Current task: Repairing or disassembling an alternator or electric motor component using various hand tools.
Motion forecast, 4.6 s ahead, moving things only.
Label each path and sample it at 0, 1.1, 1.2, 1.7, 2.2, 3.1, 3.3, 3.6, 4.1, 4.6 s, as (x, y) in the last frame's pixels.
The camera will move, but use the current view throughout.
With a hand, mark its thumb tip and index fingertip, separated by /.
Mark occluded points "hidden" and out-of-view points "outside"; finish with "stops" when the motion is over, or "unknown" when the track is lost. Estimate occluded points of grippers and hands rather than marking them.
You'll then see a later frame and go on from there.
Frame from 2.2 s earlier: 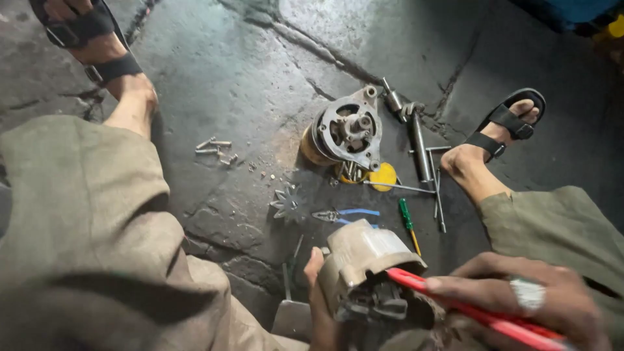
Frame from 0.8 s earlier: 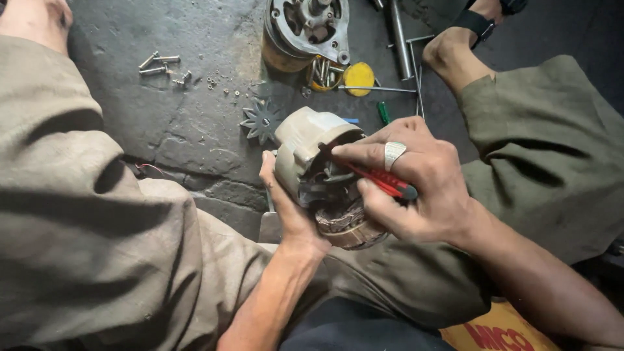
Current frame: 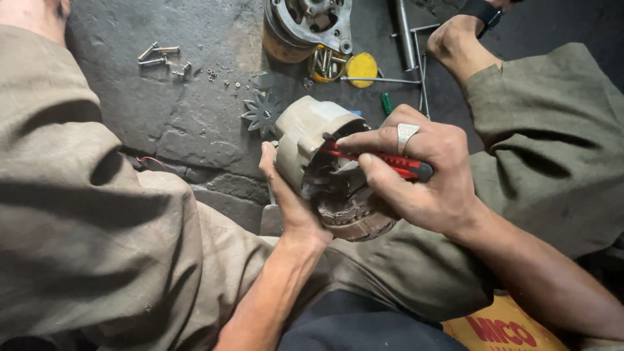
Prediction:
beige alternator rear housing with attached stator: (331, 166) (322, 160) (323, 159) (322, 157) (316, 155) (309, 159) (308, 159) (308, 161) (310, 163) (318, 162)
red utility knife: (382, 161) (371, 159) (366, 147) (364, 150) (362, 162) (352, 153) (362, 140) (357, 148) (369, 131) (381, 147)
left hand: (260, 146)/(313, 127) (258, 144)/(312, 123) (258, 143)/(309, 123) (256, 143)/(310, 123) (257, 149)/(312, 124) (262, 155)/(322, 133) (259, 154)/(311, 132) (261, 150)/(310, 128) (253, 153)/(306, 126) (249, 152)/(305, 124)
right hand: (367, 164)/(347, 141) (356, 163)/(341, 136) (357, 152)/(349, 122) (357, 157)/(357, 136) (347, 171)/(347, 147) (350, 161)/(358, 143) (351, 151)/(361, 134) (347, 154)/(359, 134) (359, 148)/(372, 133) (380, 158)/(383, 133)

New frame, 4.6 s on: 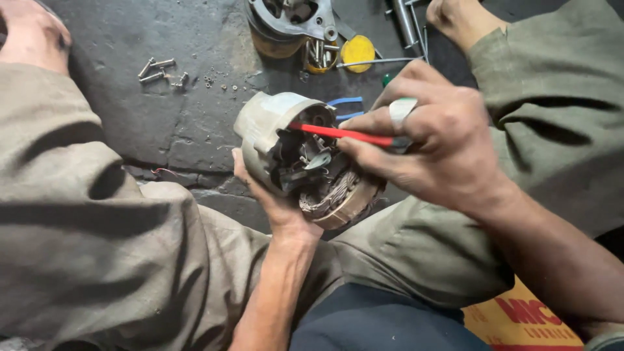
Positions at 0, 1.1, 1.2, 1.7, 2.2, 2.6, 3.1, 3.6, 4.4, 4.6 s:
beige alternator rear housing with attached stator: (302, 156) (311, 156) (310, 153) (320, 149) (319, 149) (316, 157) (320, 153) (299, 145) (323, 144) (324, 145)
red utility knife: (349, 136) (366, 156) (364, 154) (367, 140) (368, 137) (445, 133) (587, 225) (486, 203) (400, 150) (393, 152)
left hand: (231, 157)/(285, 120) (218, 162)/(293, 114) (222, 163)/(290, 117) (226, 158)/(286, 113) (225, 157)/(289, 111) (221, 157)/(291, 109) (224, 156)/(296, 107) (199, 157)/(250, 96) (227, 132)/(286, 98) (227, 131)/(284, 101)
right hand: (350, 147)/(349, 121) (372, 159)/(372, 139) (375, 161)/(375, 139) (390, 149)/(370, 125) (392, 151)/(372, 124) (484, 145)/(450, 108) (597, 209)/(539, 196) (500, 222)/(471, 227) (419, 133)/(393, 125) (414, 134)/(387, 129)

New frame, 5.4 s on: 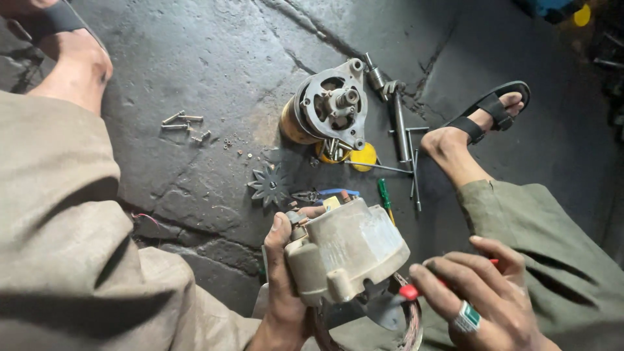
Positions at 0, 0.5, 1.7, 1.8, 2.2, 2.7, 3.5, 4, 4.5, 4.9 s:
red utility knife: (429, 286) (406, 291) (382, 245) (384, 249) (387, 255) (378, 252) (405, 266) (398, 260) (397, 254) (462, 309)
left hand: (274, 218)/(328, 214) (272, 217)/(332, 215) (280, 223)/(354, 217) (279, 223)/(353, 216) (281, 224)/(355, 218) (277, 227)/(353, 219) (280, 228)/(352, 219) (275, 227)/(346, 216) (274, 226)/(338, 211) (278, 229)/(328, 214)
right hand: (431, 294)/(417, 269) (427, 288)/(412, 268) (421, 292)/(395, 245) (426, 294)/(396, 248) (435, 301)/(397, 254) (425, 296)/(392, 252) (421, 299)/(389, 253) (412, 296)/(386, 254) (408, 296)/(387, 254) (493, 327)/(466, 298)

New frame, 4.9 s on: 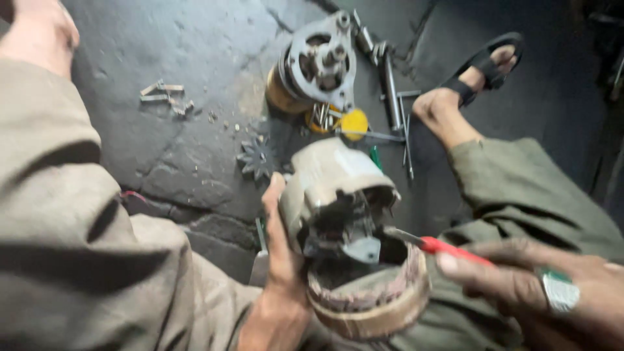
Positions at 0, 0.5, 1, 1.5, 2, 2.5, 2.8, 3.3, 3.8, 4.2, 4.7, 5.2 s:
beige alternator rear housing with attached stator: (349, 229) (351, 226) (351, 220) (355, 218) (356, 220) (352, 221) (355, 221) (353, 217) (354, 220) stops
red utility knife: (456, 253) (489, 279) (476, 227) (433, 213) (411, 209) (397, 211) (412, 212) (394, 205) (387, 214) (397, 204) (382, 204) (379, 213)
left hand: (271, 184)/(321, 170) (277, 201)/(311, 188) (273, 182)/(336, 168) (275, 177)/(343, 162) (283, 178)/(346, 165) (284, 179)/(347, 167) (281, 179)/(348, 170) (274, 181)/(340, 169) (276, 177)/(345, 169) (275, 176)/(344, 168) (281, 176)/(346, 167) (285, 174)/(346, 168)
right hand: (486, 265)/(459, 243) (450, 246)/(433, 225) (452, 233)/(441, 206) (416, 217)/(398, 184) (395, 210)/(378, 180) (379, 213)/(364, 182) (384, 220)/(365, 191) (368, 209)/(345, 189) (373, 224)/(343, 199) (377, 217)/(353, 194) (365, 215)/(342, 191) (371, 228)/(342, 206)

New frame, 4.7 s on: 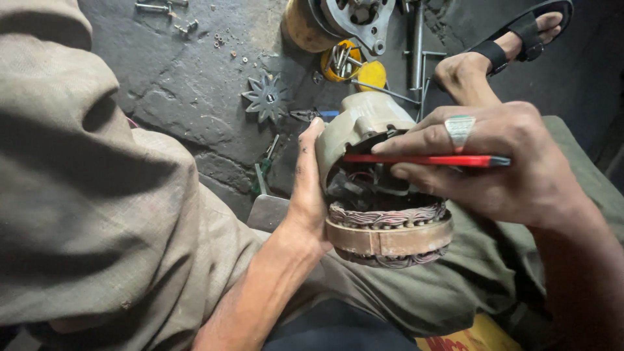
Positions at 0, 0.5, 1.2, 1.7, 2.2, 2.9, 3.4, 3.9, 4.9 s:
beige alternator rear housing with attached stator: (382, 179) (383, 181) (392, 175) (402, 184) (398, 200) (396, 200) (392, 206) (391, 209) (397, 210)
red utility knife: (427, 160) (421, 169) (566, 169) (531, 142) (528, 100) (530, 94) (526, 118) (525, 122) (539, 114)
left hand: (310, 120)/(380, 123) (315, 119)/(379, 126) (313, 114)/(379, 126) (331, 147)/(384, 128) (362, 149)/(387, 147) (360, 141)/(395, 154) (358, 139)/(401, 157) (360, 135)/(399, 154) (368, 149)/(392, 165)
right hand: (403, 171)/(386, 139) (406, 185)/(383, 155) (609, 172)/(561, 161) (549, 148)/(522, 137) (520, 128)/(490, 117) (511, 128)/(481, 132) (513, 129)/(483, 139) (512, 132)/(482, 140) (511, 155)/(482, 157)

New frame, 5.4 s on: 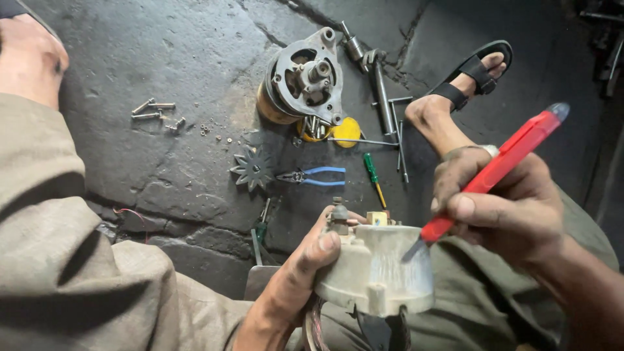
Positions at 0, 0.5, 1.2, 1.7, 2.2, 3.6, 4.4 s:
beige alternator rear housing with attached stator: (374, 278) (373, 278) (370, 282) (363, 281) (364, 255) (402, 44) (231, 83)
red utility knife: (491, 175) (493, 178) (479, 221) (466, 221) (442, 206) (459, 49) outside
left hand: (332, 243)/(362, 229) (332, 245)/(359, 224) (327, 256)/(353, 227) (319, 252)/(351, 228) (398, 310)/(330, 203) (415, 91)/(359, 3) (102, 92)/(109, 97)
right hand: (460, 227)/(448, 222) (461, 231)/(449, 228) (451, 242)/(438, 238) (447, 240)/(432, 239) (441, 188)/(403, 179) (463, 5)/(423, 11) outside

